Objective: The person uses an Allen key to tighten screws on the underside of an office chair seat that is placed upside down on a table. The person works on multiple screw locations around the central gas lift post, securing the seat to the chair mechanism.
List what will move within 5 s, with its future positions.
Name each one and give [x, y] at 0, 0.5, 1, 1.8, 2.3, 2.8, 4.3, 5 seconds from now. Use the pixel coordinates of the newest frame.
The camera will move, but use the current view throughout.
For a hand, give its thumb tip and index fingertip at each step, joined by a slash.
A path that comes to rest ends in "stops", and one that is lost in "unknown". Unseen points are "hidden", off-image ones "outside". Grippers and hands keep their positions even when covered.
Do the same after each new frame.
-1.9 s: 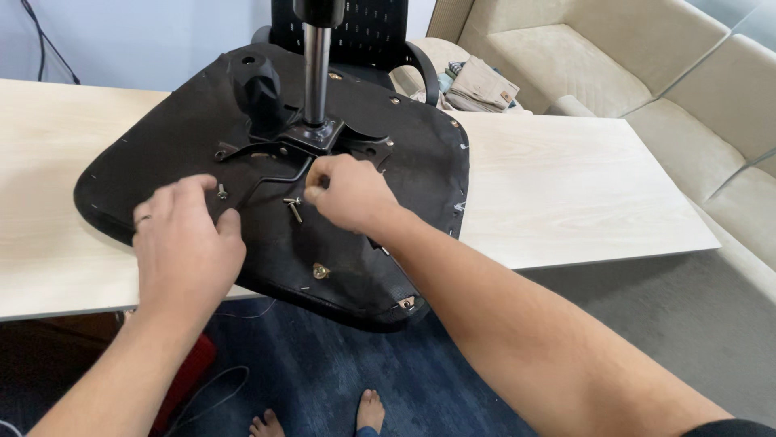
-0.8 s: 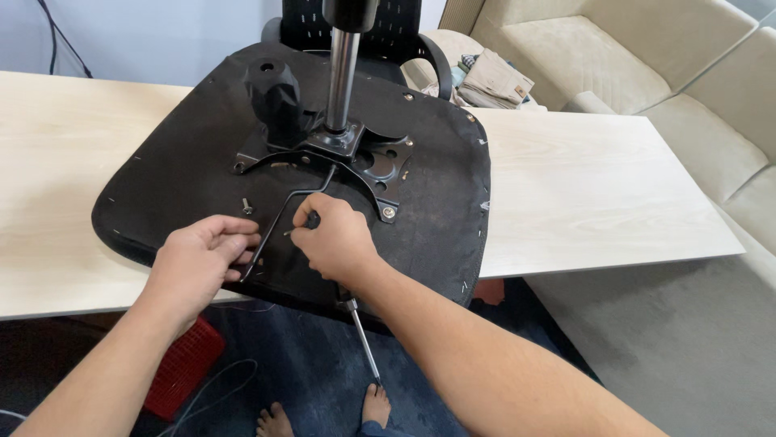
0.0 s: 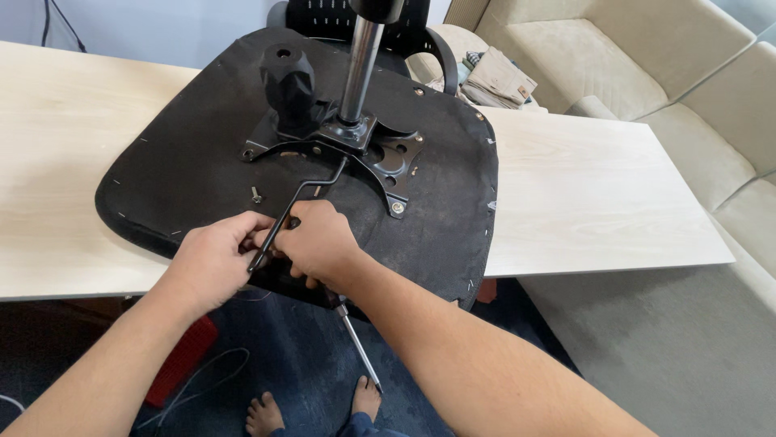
black-handled screwdriver: [336, 301] [337, 291] [331, 292] [367, 194] [302, 159] [285, 181] [243, 169] [184, 213]
left hand: [268, 251]/[274, 230] [247, 228]/[259, 212] [268, 244]/[271, 222] [263, 241]/[272, 228] [265, 245]/[268, 233] [274, 245]/[272, 240] [268, 244]/[266, 240] [272, 250]/[273, 243]
right hand: [258, 240]/[276, 240] [273, 223]/[283, 230] [256, 233]/[273, 230] [353, 134]/[360, 93] [291, 95]/[301, 37] [266, 119]/[275, 66] [230, 141]/[189, 63] [156, 155]/[68, 161]

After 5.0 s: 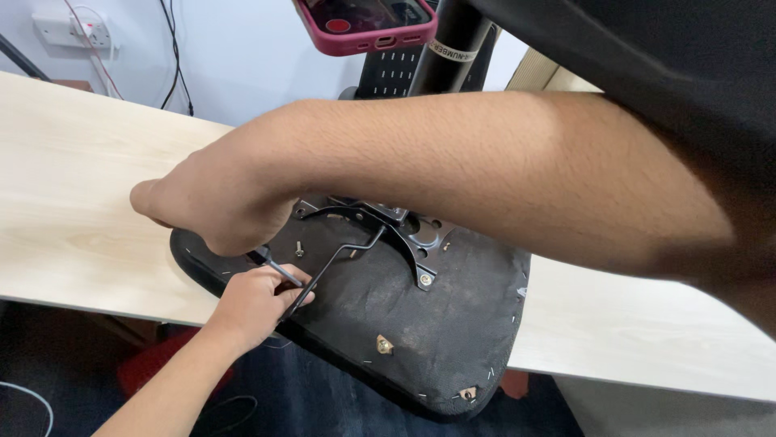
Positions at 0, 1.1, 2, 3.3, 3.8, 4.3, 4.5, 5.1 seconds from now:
black-handled screwdriver: [249, 251] [293, 223] [302, 227] [330, 236] [318, 236] [302, 250] [295, 255] [311, 250]
right hand: [241, 206]/[181, 202] [263, 197]/[274, 161] [287, 201]/[271, 156] [322, 212]/[350, 192] [319, 210]/[321, 193] [294, 238]/[253, 185] [272, 214]/[247, 194] [389, 194]/[375, 159]

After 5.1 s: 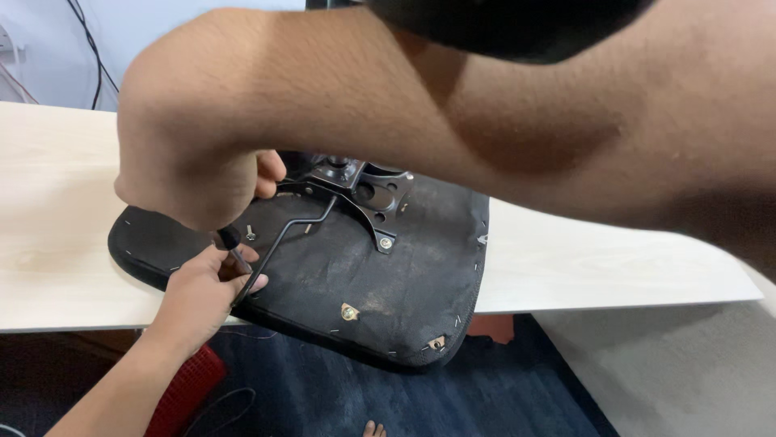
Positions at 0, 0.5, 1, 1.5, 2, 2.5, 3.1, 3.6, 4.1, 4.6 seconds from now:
black-handled screwdriver: [226, 234] [163, 226] [156, 217] [211, 237] [222, 259] [223, 248] [210, 207] [207, 216] [216, 213] [216, 228]
right hand: [297, 161]/[282, 127] [237, 79]/[241, 101] [218, 110]/[247, 109] [183, 193]/[191, 171] [145, 203]/[146, 191] [198, 209]/[136, 171] [199, 177]/[171, 145] [174, 180]/[134, 141] [199, 185]/[157, 139] [180, 197]/[140, 140]

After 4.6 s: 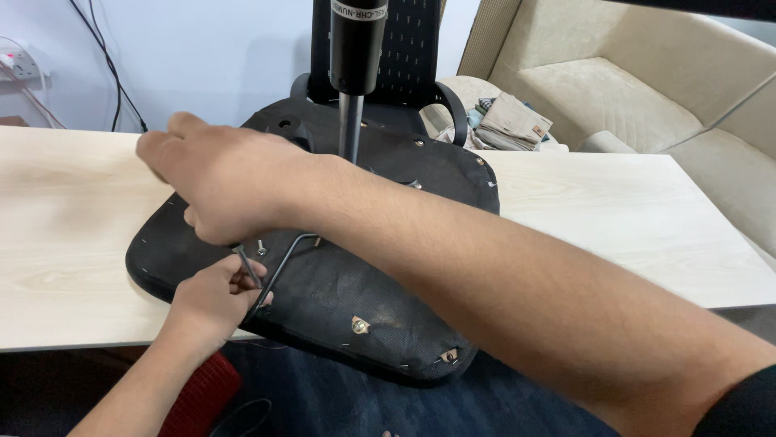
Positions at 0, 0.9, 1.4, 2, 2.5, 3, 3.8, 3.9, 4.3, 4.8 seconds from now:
black-handled screwdriver: [232, 240] [230, 232] [178, 180] [217, 199] [240, 219] [249, 215] [254, 228] [257, 225] [258, 231] [250, 239]
right hand: [197, 212]/[159, 160] [174, 161]/[105, 45] [156, 140]/outside [198, 157]/[175, 24] [229, 194]/[226, 142] [238, 190]/[234, 143] [244, 203]/[234, 162] [249, 202]/[241, 160] [247, 207]/[240, 165] [247, 223]/[221, 182]

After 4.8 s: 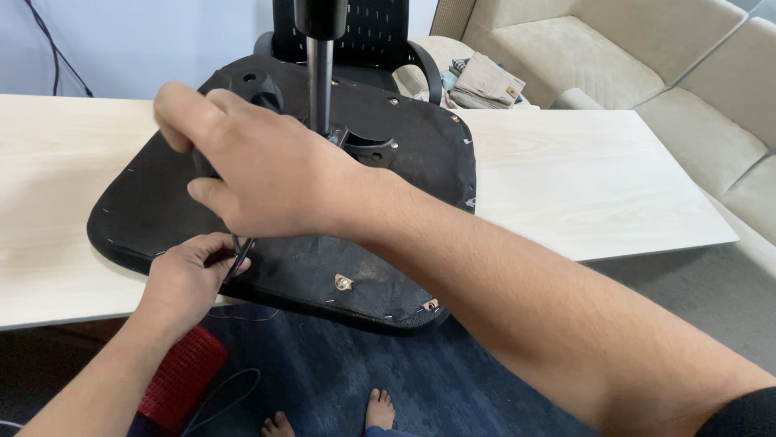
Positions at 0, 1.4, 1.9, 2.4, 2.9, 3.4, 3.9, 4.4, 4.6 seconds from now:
black-handled screwdriver: [218, 200] [224, 245] [227, 228] [221, 213] [222, 218] [217, 224] [222, 228] [211, 222] [197, 217]
left hand: [241, 262]/[246, 254] [257, 257]/[250, 262] [257, 263]/[256, 263] [257, 264]/[259, 259] [250, 269]/[257, 254] stops
right hand: [213, 183]/[180, 138] [181, 182]/[171, 151] [204, 175]/[174, 136] [181, 171]/[158, 134] [195, 174]/[170, 153] [185, 179]/[144, 144] [195, 165]/[168, 130] [182, 177]/[134, 119] [123, 178]/[105, 127]

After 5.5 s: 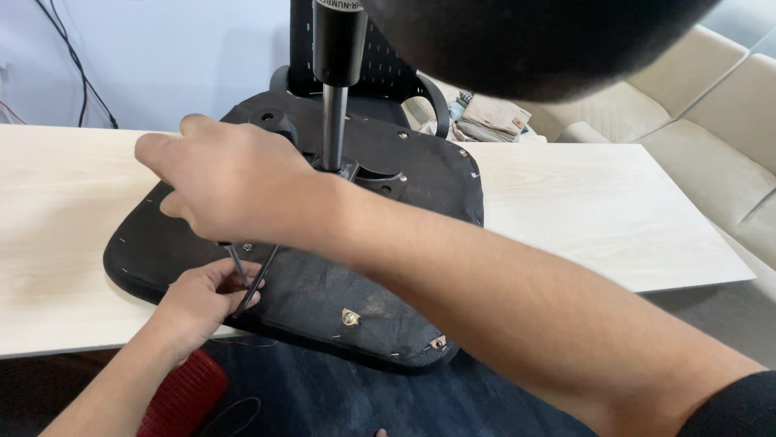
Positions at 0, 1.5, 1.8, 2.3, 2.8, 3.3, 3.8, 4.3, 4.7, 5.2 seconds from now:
black-handled screwdriver: [227, 244] [235, 270] [232, 270] [235, 271] [236, 269] [240, 274] [238, 275] [201, 239] [224, 229] [238, 223]
left hand: [258, 294]/[264, 276] [268, 287]/[267, 292] [266, 287]/[268, 292] [263, 287]/[265, 284] stops
right hand: [187, 205]/[165, 168] [162, 214]/[127, 187] [160, 222]/[122, 181] [168, 231]/[141, 188] [174, 219]/[155, 170] [179, 218]/[153, 170] [179, 227]/[122, 174] [170, 223]/[125, 167] [198, 187]/[147, 127] [218, 190]/[207, 146]

